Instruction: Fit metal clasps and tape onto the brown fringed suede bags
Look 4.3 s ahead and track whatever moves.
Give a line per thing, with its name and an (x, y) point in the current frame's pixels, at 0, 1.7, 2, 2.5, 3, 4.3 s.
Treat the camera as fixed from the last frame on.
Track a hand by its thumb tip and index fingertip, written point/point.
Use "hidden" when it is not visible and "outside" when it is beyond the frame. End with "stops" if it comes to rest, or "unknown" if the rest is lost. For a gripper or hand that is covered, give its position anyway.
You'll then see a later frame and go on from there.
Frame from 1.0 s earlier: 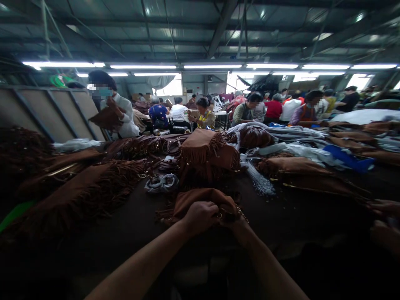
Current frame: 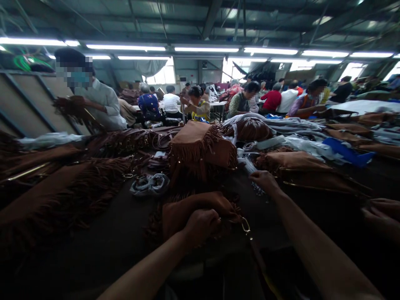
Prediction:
coiled strap in white wrapping: (157, 182) (157, 182) (157, 182) (157, 182) (157, 182) (181, 213)
right hand: (250, 180)/(249, 181) (247, 166)/(245, 166) (230, 220)/(228, 225) (224, 224)/(222, 229) (219, 215)/(221, 210) (221, 210)/(220, 209)

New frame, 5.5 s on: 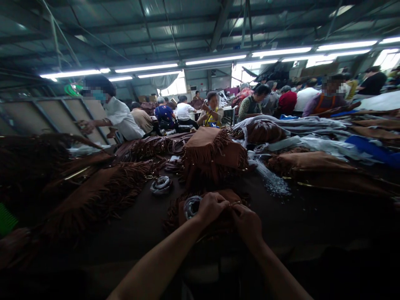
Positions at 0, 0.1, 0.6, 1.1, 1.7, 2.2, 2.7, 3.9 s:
left hand: (228, 202)/(228, 206) (229, 202)/(227, 205) (224, 192)/(224, 196) (227, 189)/(229, 194) (238, 196)/(235, 197) (238, 197)/(233, 197) (239, 199)/(233, 199) (236, 203)/(235, 205)
right hand: (231, 207)/(229, 210) (231, 207)/(230, 209) (233, 211)/(230, 207) (248, 202)/(243, 195) (238, 194)/(239, 185) (235, 195)/(234, 194) (234, 197)/(232, 196) (234, 200)/(232, 202)

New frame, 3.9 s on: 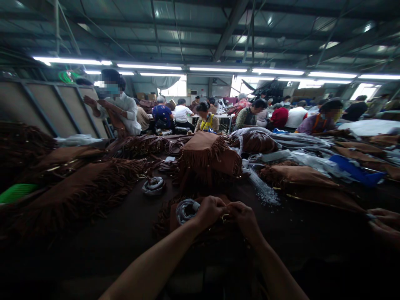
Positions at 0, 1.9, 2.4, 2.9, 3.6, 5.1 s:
brown fringed suede bag: (201, 217) (213, 210) (210, 208) (211, 212) (209, 213) (198, 217)
coiled strap in white wrapping: (188, 212) (212, 232) (205, 218) (207, 221) (207, 221) hidden
left hand: (230, 209)/(228, 211) (206, 216)/(209, 212) (182, 243)/(185, 212) (176, 243)/(183, 229) (179, 240)/(185, 234) (172, 228)/(184, 211)
right hand: (228, 206)/(226, 208) (218, 225)/(213, 225) (211, 217)/(213, 211) (183, 243)/(187, 241) (191, 242)/(189, 244) (233, 219)/(235, 209)

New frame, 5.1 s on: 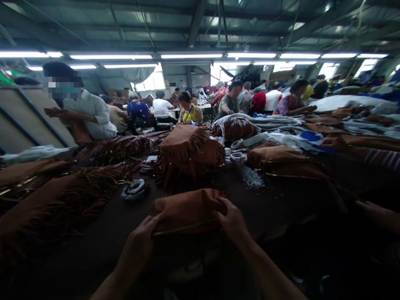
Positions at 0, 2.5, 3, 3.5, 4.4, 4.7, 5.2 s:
brown fringed suede bag: (188, 211) (275, 152) stops
brown fringed suede bag: (182, 140) (182, 140) (181, 139) (187, 143) (190, 198) (197, 194) (194, 201)
coiled strap in white wrapping: (134, 189) (136, 188) hidden hidden (118, 205) stops
coiled strap in white wrapping: (238, 157) (233, 142) (163, 189) (157, 193) (146, 198) stops
left hand: (154, 230)/(166, 210) (143, 186)/(146, 176) (168, 142)/(162, 144) (191, 139)/(182, 144) (221, 221)/(222, 217) (202, 221)/(200, 225) (173, 229)/(169, 213)
right hand: (215, 207)/(218, 196) (232, 141)/(231, 141) (170, 185)/(159, 184) (199, 147)/(193, 152) unknown

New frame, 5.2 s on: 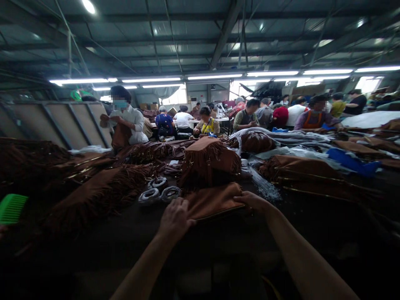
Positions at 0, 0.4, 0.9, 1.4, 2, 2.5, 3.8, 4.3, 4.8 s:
brown fringed suede bag: (212, 202) (214, 200) (212, 202) (212, 206) (211, 209) (209, 209) (206, 209) stops
left hand: (194, 221)/(192, 207) (214, 194)/(215, 194) (221, 208)/(226, 208) (218, 211)/(223, 206) (217, 210)/(224, 211) (223, 209)/(222, 209) (224, 217)/(223, 216) stops
right hand: (232, 199)/(232, 201) (239, 210)/(248, 224) (229, 210)/(230, 204) (229, 217)/(225, 201) (230, 220)/(226, 209) (228, 215)/(225, 206) (254, 167)/(255, 169) unknown

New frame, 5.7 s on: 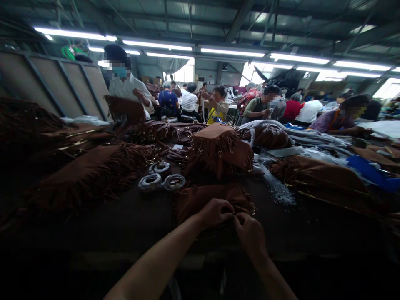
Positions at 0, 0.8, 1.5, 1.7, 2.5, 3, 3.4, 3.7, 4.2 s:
brown fringed suede bag: (211, 205) (215, 209) (215, 208) (216, 208) (213, 207) (216, 210) (218, 210) (219, 210) (221, 208)
coiled strap in white wrapping: (174, 182) (174, 182) (184, 176) (179, 174) (197, 170) (193, 199) (193, 197) (193, 197) (189, 193)
left hand: (233, 215)/(235, 213) (209, 184)/(208, 184) (182, 177)/(181, 176) (181, 174)/(177, 164) (193, 169)/(194, 167) (195, 193)/(191, 191) (200, 205)/(194, 193) (200, 211)/(196, 194) (197, 203)/(189, 195)
right hand: (234, 216)/(233, 221) (229, 203)/(227, 202) stops

